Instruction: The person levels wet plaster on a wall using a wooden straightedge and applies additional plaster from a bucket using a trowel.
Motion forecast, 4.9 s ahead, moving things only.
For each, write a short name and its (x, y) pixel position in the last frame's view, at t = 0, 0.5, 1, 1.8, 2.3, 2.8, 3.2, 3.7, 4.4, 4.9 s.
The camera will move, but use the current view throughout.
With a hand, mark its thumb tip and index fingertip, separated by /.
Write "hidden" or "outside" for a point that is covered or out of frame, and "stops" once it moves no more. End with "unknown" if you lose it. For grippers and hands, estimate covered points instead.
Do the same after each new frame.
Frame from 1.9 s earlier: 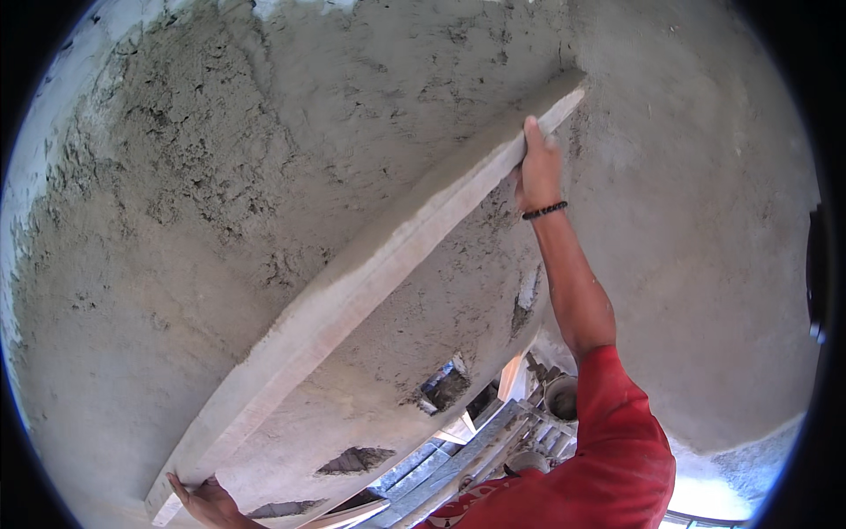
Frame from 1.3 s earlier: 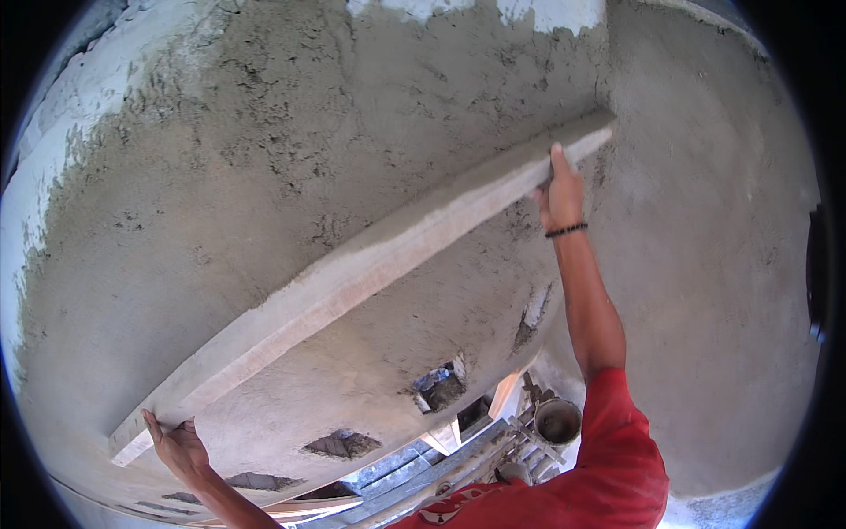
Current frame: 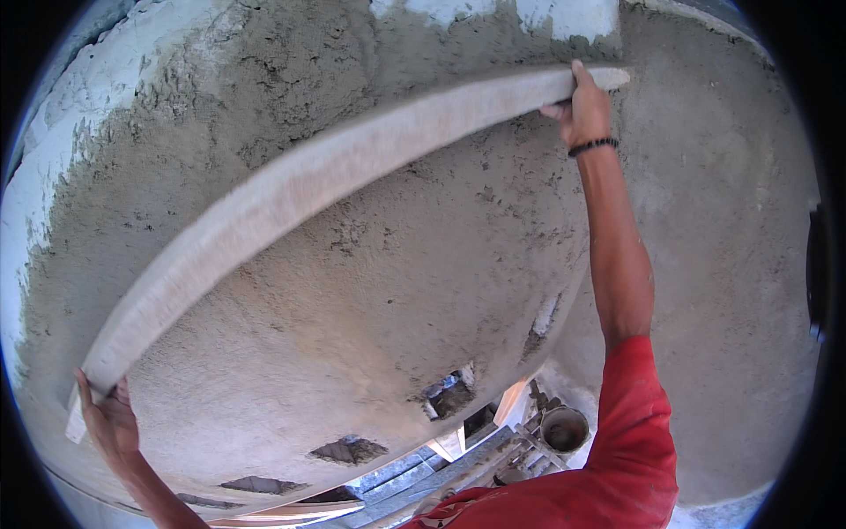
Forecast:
long wooden straightedge: (304, 183) (320, 210) (341, 186) (336, 153) (347, 107) (382, 177) (401, 239) (424, 298) (418, 375) (422, 366)
left hand: (80, 370)/(93, 358) (81, 373)/(96, 364) (91, 379)/(106, 368) (89, 362)/(102, 352) (80, 348)/(97, 337) (94, 366)/(108, 357) (126, 391)/(138, 380) (180, 419)/(191, 414) (239, 441)/(247, 434) (231, 446)/(236, 438)
right hand: (575, 62)/(560, 74) (560, 98)/(542, 110) (566, 76)/(551, 87) (572, 53)/(556, 67) (571, 18)/(559, 28) (578, 92)/(560, 108) (576, 140)/(559, 157) (567, 201)/(554, 215) (540, 302)/(532, 304) (541, 293)/(535, 297)

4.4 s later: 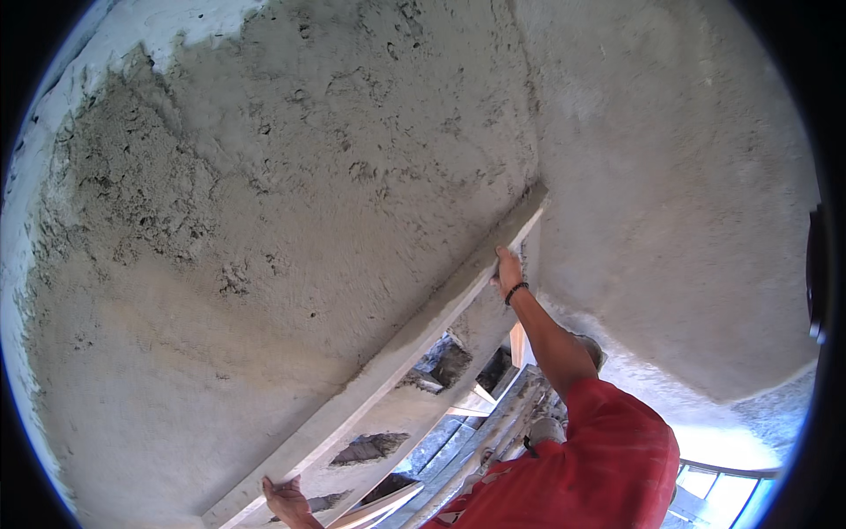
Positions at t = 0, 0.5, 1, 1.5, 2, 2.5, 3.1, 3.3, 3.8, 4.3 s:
long wooden straightedge: (394, 364) (392, 355) (352, 311) (292, 287) (274, 276) (277, 286) (281, 274) (244, 319) (217, 381) (247, 304)
left hand: (261, 479)/(266, 470) (256, 487)/(259, 477) (211, 484)/(216, 474) (184, 482)/(190, 467) (176, 478)/(183, 463) (175, 481)/(183, 468) (179, 483)/(186, 469) (178, 499)/(183, 482) (170, 511)/(193, 523) (181, 517)/(168, 521)
right hand: (499, 248)/(492, 252) (494, 239)/(489, 246) (475, 155)/(471, 165) (456, 66)/(450, 81) (449, 40)/(446, 58) (434, 64)/(429, 84) (442, 45)/(439, 68) (422, 48)/(415, 62) (462, 21)/(459, 33) (442, 40)/(458, 51)

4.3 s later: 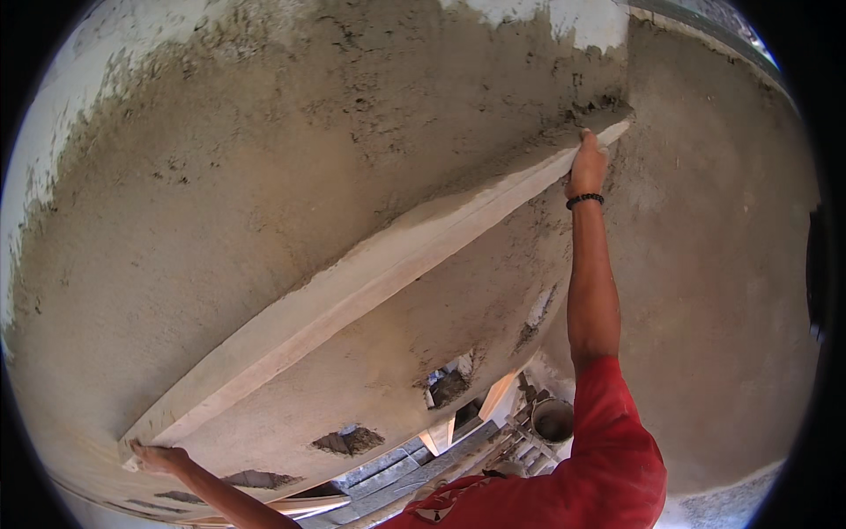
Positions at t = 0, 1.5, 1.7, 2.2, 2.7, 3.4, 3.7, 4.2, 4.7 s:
long wooden straightedge: (390, 262) (384, 247) (382, 225) (341, 176) (370, 227) (257, 89) (299, 169) (392, 294) (407, 342)
left hand: (147, 439)/(130, 437) (102, 443)/(89, 439) (100, 447)/(92, 444) (94, 440)/(85, 434) (96, 451)/(88, 444) (72, 421)/(61, 411) (79, 434)/(65, 419) (108, 449)/(107, 442) (126, 456)/(124, 451)
right hand: (584, 133)/(585, 142) (596, 106)/(588, 104) (597, 89)/(591, 89) (609, 20)/(597, 30) (588, 83)/(579, 83) outside (592, 31)/(585, 45) (582, 169)/(574, 178) (565, 233)/(560, 235)

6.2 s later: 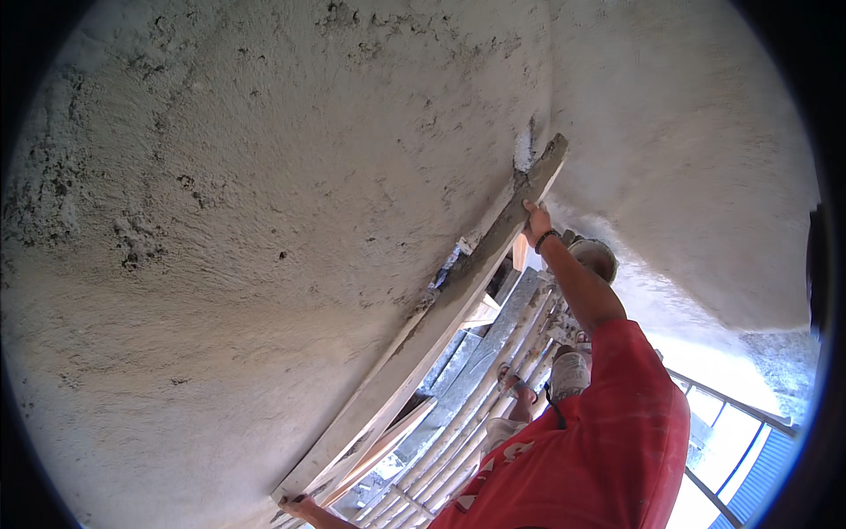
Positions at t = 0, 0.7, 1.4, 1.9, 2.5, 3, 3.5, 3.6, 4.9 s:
long wooden straightedge: (439, 324) (428, 300) (414, 274) (403, 242) (378, 256) (346, 277) (229, 290) (223, 285) (479, 335)
left hand: (286, 495)/(279, 494) (272, 499)/(271, 491) (275, 488)/(270, 492) (290, 485)/(284, 488) (286, 491)/(284, 480) (279, 495)/(276, 485) (242, 515)/(240, 505) (236, 513)/(235, 504) (302, 505)/(297, 495)
right hand: (525, 199)/(525, 195) (518, 163)/(517, 156) (524, 107)/(519, 96) (531, 55)/(526, 50) outside/(522, 1) outside outside outside (584, 205)/(582, 191)

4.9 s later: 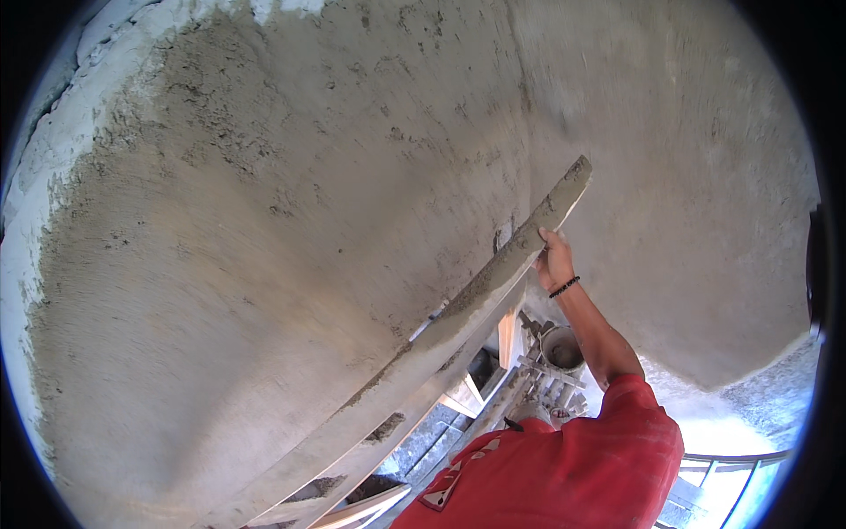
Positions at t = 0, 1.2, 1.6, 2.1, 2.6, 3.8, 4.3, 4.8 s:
long wooden straightedge: (423, 357) (478, 426) (489, 416) (485, 417) (484, 410) (573, 294) (585, 312) hidden
left hand: (207, 527)/(206, 516) (324, 528)/(314, 499) (357, 503)/(333, 478) (392, 504)/(363, 453) (433, 470)/(410, 407) (577, 247)/(569, 218) (589, 259)/(588, 240) unknown
right hand: (540, 231)/(539, 221) (569, 334)/(561, 333) (576, 336)/(567, 337) (575, 334)/(563, 337) (563, 340)/(553, 342) (584, 457)/(584, 459) (620, 504)/(628, 506) (652, 485)/(649, 496)

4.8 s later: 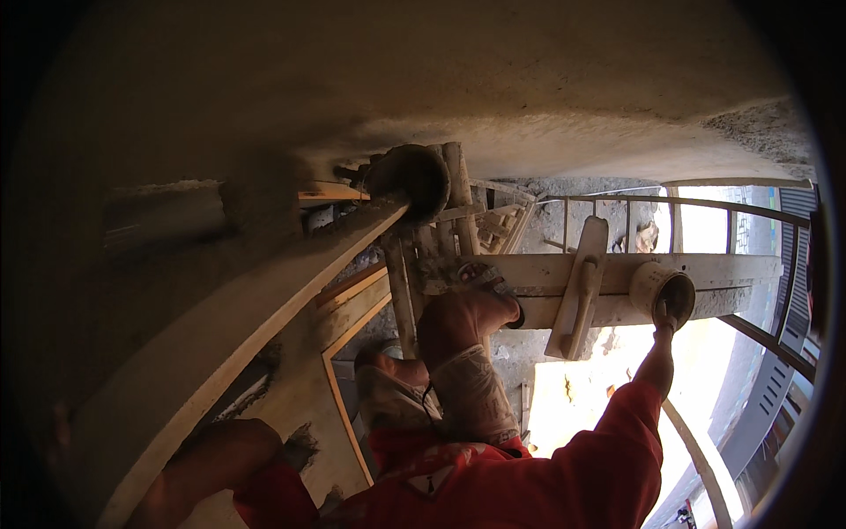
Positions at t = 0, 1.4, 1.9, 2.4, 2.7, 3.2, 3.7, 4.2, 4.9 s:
long wooden straightedge: hidden (59, 454) hidden hidden hidden hidden hidden hidden outside
small trowel with wooden handle: (666, 312) (358, 236) (266, 254) (377, 197) (178, 360) (411, 199) (313, 323) (402, 235) (368, 273)
right hand: (670, 297)/(671, 308) (424, 268)/(415, 252) (399, 283)/(393, 240) (419, 218)/(428, 216) (396, 367)/(395, 319) (439, 223)/(452, 211) (363, 296)/(367, 284) (432, 234)/(444, 247) (402, 257)/(420, 258)

